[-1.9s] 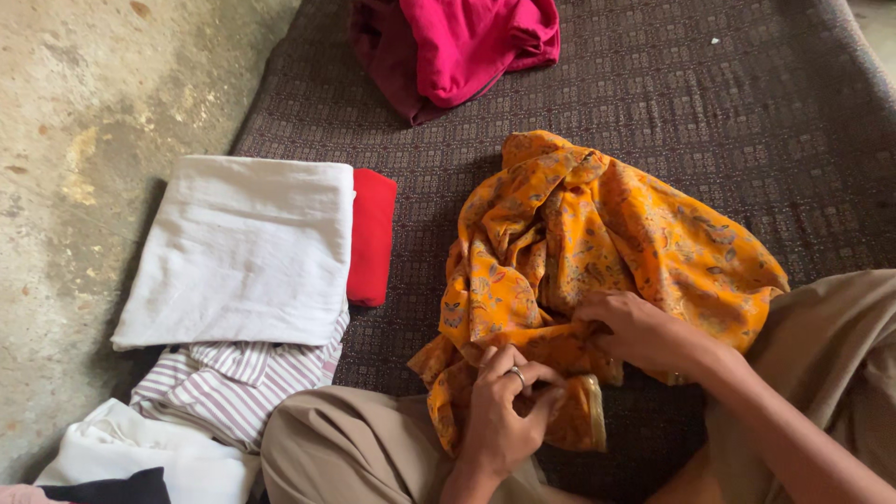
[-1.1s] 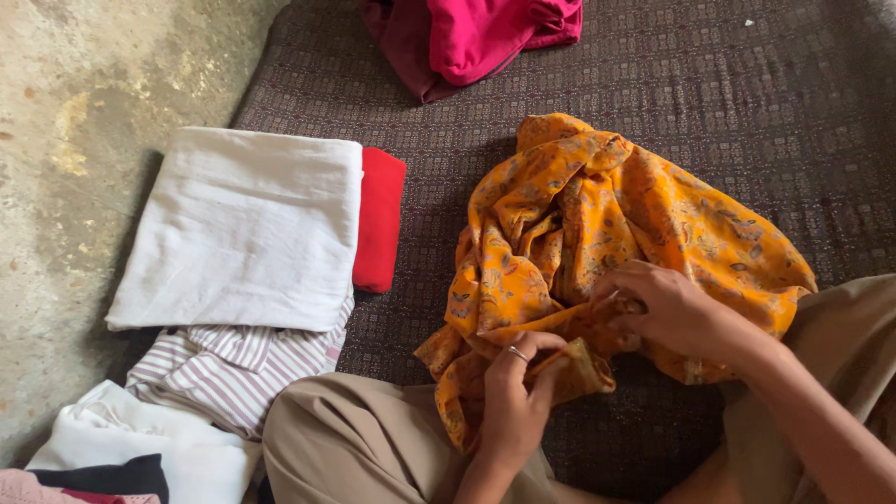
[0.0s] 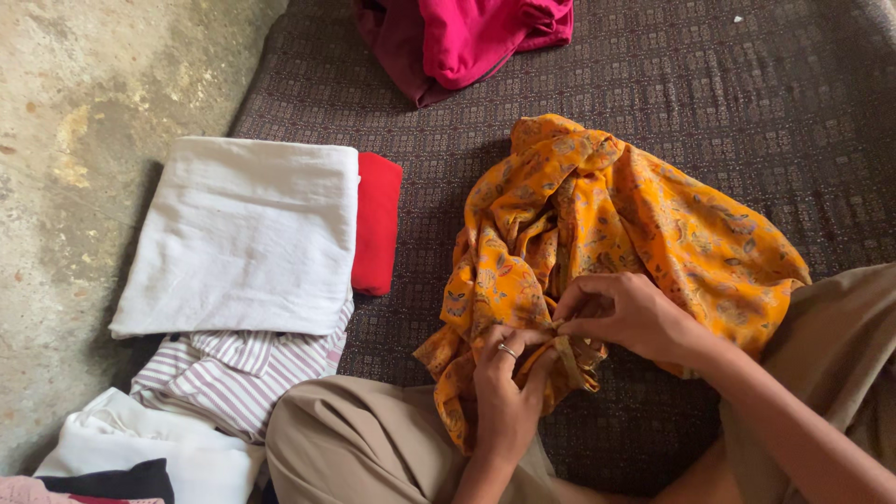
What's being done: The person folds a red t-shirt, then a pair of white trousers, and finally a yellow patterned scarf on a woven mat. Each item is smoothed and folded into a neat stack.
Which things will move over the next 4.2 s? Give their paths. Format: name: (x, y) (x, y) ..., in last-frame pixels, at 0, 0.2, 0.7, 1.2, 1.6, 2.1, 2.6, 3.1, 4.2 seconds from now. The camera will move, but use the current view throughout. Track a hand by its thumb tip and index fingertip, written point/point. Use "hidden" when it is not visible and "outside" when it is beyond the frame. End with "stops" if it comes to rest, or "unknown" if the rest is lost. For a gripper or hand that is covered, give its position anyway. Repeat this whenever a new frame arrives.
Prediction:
orange-yellow floral patterned garment: (599, 263) (597, 262) (599, 260) (593, 258) (622, 261) (642, 293) (607, 294) (636, 298) (529, 290)
left hand: (550, 352)/(544, 342) (549, 351)/(544, 341) (536, 346)/(530, 338) (559, 369)/(539, 345) (523, 381)/(506, 363) (600, 378)/(583, 376) (473, 323)/(443, 284) (476, 293)/(455, 262) (248, 249)/(248, 215)
right hand: (569, 330)/(567, 319) (565, 328)/(559, 323) (559, 333)/(554, 330) (599, 308)/(592, 295) outside/(890, 158) outside (567, 382)/(574, 312) (820, 245)/(777, 236) outside

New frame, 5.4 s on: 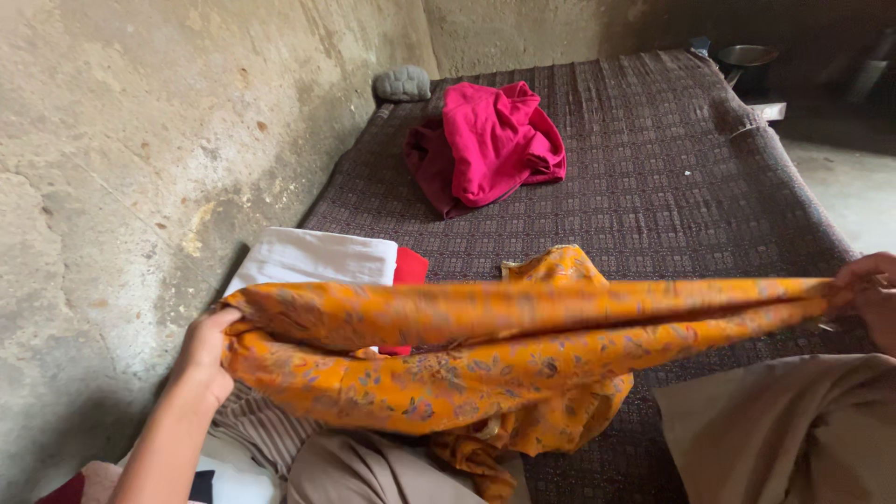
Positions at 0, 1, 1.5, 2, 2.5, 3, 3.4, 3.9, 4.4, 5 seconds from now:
orange-yellow floral patterned garment: (497, 357) (501, 374) (509, 358) (516, 400) (515, 406) (521, 405) (510, 398) (519, 410) (492, 340) (508, 361)
left hand: (243, 306)/(256, 302) (233, 318)/(238, 304) (276, 317)/(285, 310) (281, 388)/(297, 364) (325, 479)/(339, 451) (326, 457)/(324, 434) outside/(311, 488) (272, 412)/(286, 395) (248, 313)/(245, 301) (297, 330)/(316, 292)
right hand: (835, 272)/(835, 276) (781, 312)/(763, 306) (811, 266)/(805, 257) (742, 269)/(739, 263) (696, 286)/(694, 280) (700, 288)/(701, 280) (696, 298)/(694, 287) (705, 295)/(704, 283) (742, 270)/(741, 264) (771, 269)/(762, 258)

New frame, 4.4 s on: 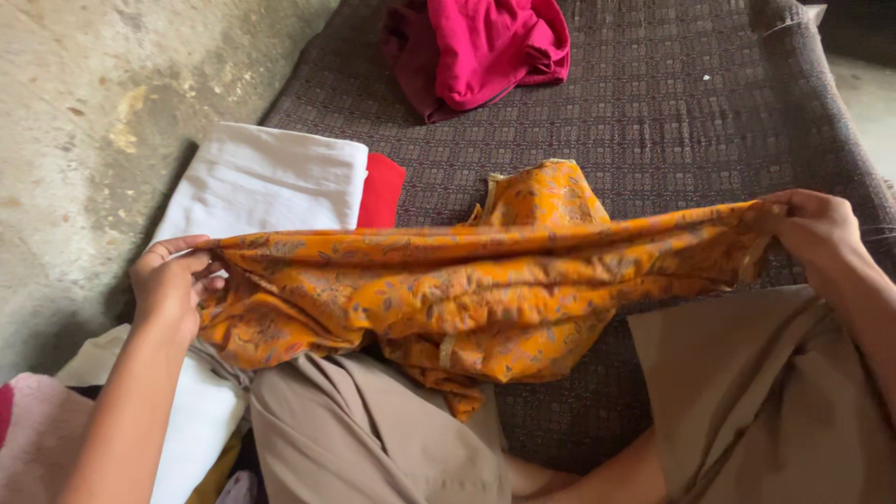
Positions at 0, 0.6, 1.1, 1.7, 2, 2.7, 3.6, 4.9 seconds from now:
orange-yellow floral patterned garment: (476, 287) (491, 311) (482, 285) (384, 360) (333, 374) (316, 379) (375, 335) (373, 351)
left hand: (204, 253)/(199, 239) (249, 274)/(268, 232) (210, 266)/(214, 235) outside outside outside (56, 296)/(68, 317) outside
right hand: (760, 214)/(759, 208) (794, 214)/(785, 201) (805, 215)/(796, 204) (655, 266)/(645, 258) (536, 418)/(525, 407) (565, 296)/(564, 282) (503, 369)/(478, 310) (450, 343)/(440, 290)

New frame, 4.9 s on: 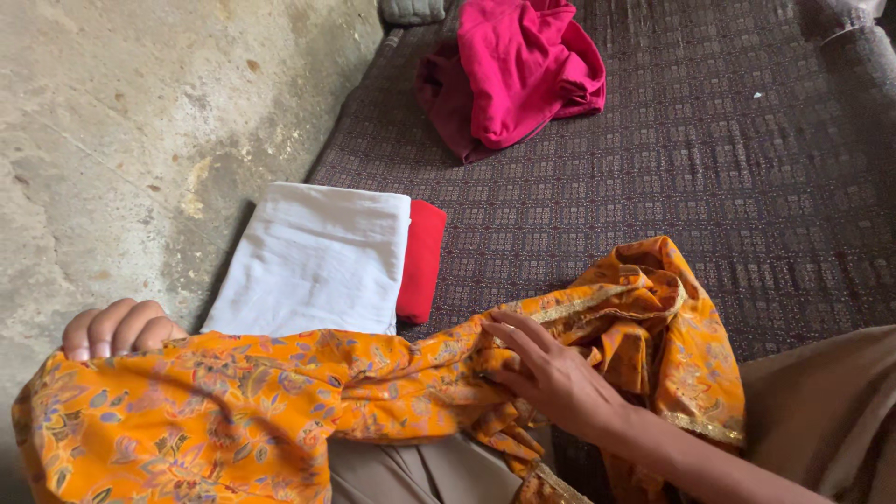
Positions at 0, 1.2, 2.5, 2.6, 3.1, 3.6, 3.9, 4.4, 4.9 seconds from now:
orange-yellow floral patterned garment: (420, 385) (408, 369) (465, 410) (470, 408) (482, 395) (568, 274) (601, 314) (597, 309) (606, 312)
left hand: (68, 353)/(75, 372) (122, 353)/(136, 339) (234, 374)/(218, 349) (243, 402)/(236, 354) (231, 374)/(230, 359) (395, 276)/(388, 260) (441, 317)/(434, 300) (437, 336)/(428, 313) (434, 326)/(422, 309)
right hand: (498, 375)/(484, 321) (535, 316)/(516, 294) (539, 306)/(532, 278) (549, 304)/(538, 244) (708, 366)/(668, 313) (886, 244)/outside (884, 248)/outside (641, 394)/(615, 363) outside/(547, 471)

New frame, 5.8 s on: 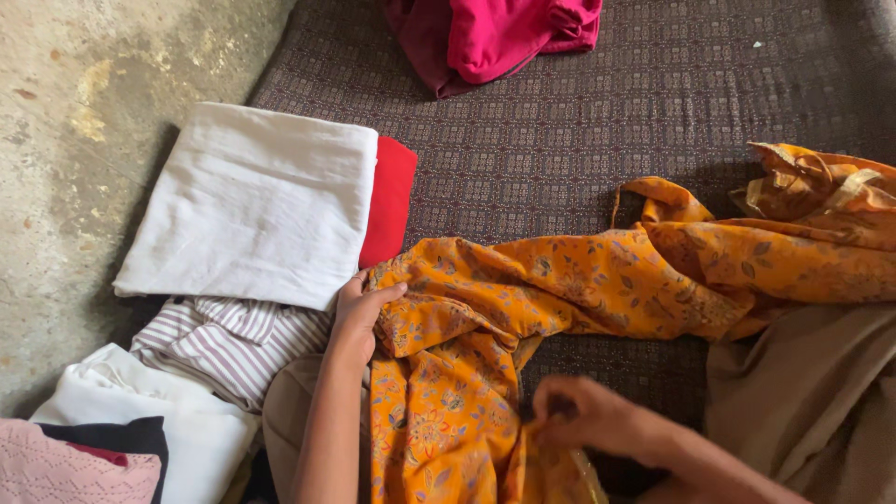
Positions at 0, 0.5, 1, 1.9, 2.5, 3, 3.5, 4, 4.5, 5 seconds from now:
orange-yellow floral patterned garment: (588, 287) (639, 302) (639, 279) (634, 281) (641, 279) (639, 284) (632, 286) (508, 318) (532, 328) (523, 325)
left hand: (403, 285)/(384, 265) (402, 288)/(387, 269) (397, 301)/(381, 279) (442, 313)/(437, 299) (432, 287)/(411, 288) (426, 299)/(385, 285) (381, 274)/(390, 278) (160, 245)/(178, 247) (300, 296)/(299, 262) (504, 353)/(482, 308)
right hand: (543, 431)/(545, 418) (799, 221)/(773, 203) (848, 207)/(839, 189) (852, 221)/(878, 199) (846, 204)/(885, 177) (822, 206)/(866, 175) (815, 203)/(850, 186) (621, 267)/(624, 249) (631, 273)/(635, 257) (643, 263)/(640, 251)

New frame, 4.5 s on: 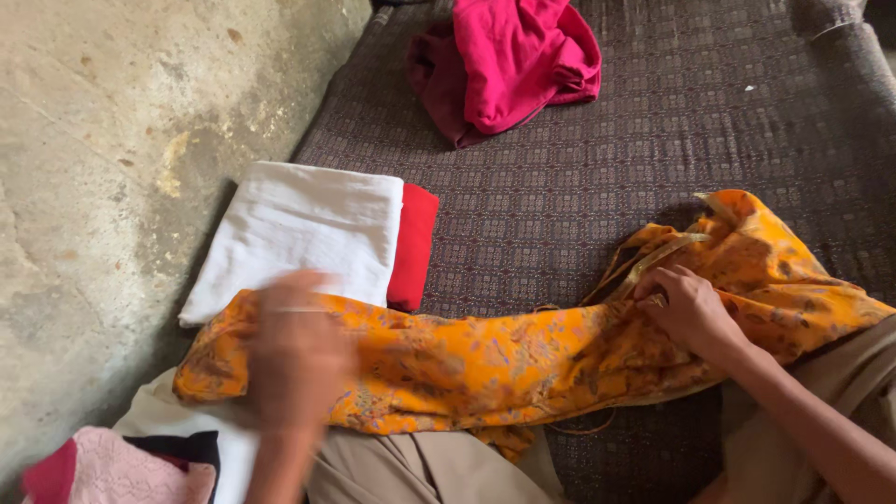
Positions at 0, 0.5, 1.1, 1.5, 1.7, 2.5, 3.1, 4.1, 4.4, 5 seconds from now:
orange-yellow floral patterned garment: (546, 361) (537, 357) (536, 358) (536, 359) (547, 362) (532, 376) (535, 383) (549, 373) (533, 385) (613, 344)
left hand: (331, 330)/(330, 300) (519, 383)/(497, 341) (341, 321)/(334, 322) (325, 369)/(309, 340) (272, 367)/(272, 350) (242, 328)/(236, 328) (248, 478)/(239, 447) (267, 386)/(225, 395) (247, 390)/(232, 396) (424, 290)/(437, 290)
right hand: (639, 306)/(643, 291) (651, 297)/(647, 285) (652, 299)/(645, 287) (653, 300)/(647, 291) (653, 299)/(648, 290) (650, 302)/(647, 292) (656, 300)/(654, 290) (662, 303)/(663, 281) (562, 336)/(546, 305) (539, 328)/(489, 333)

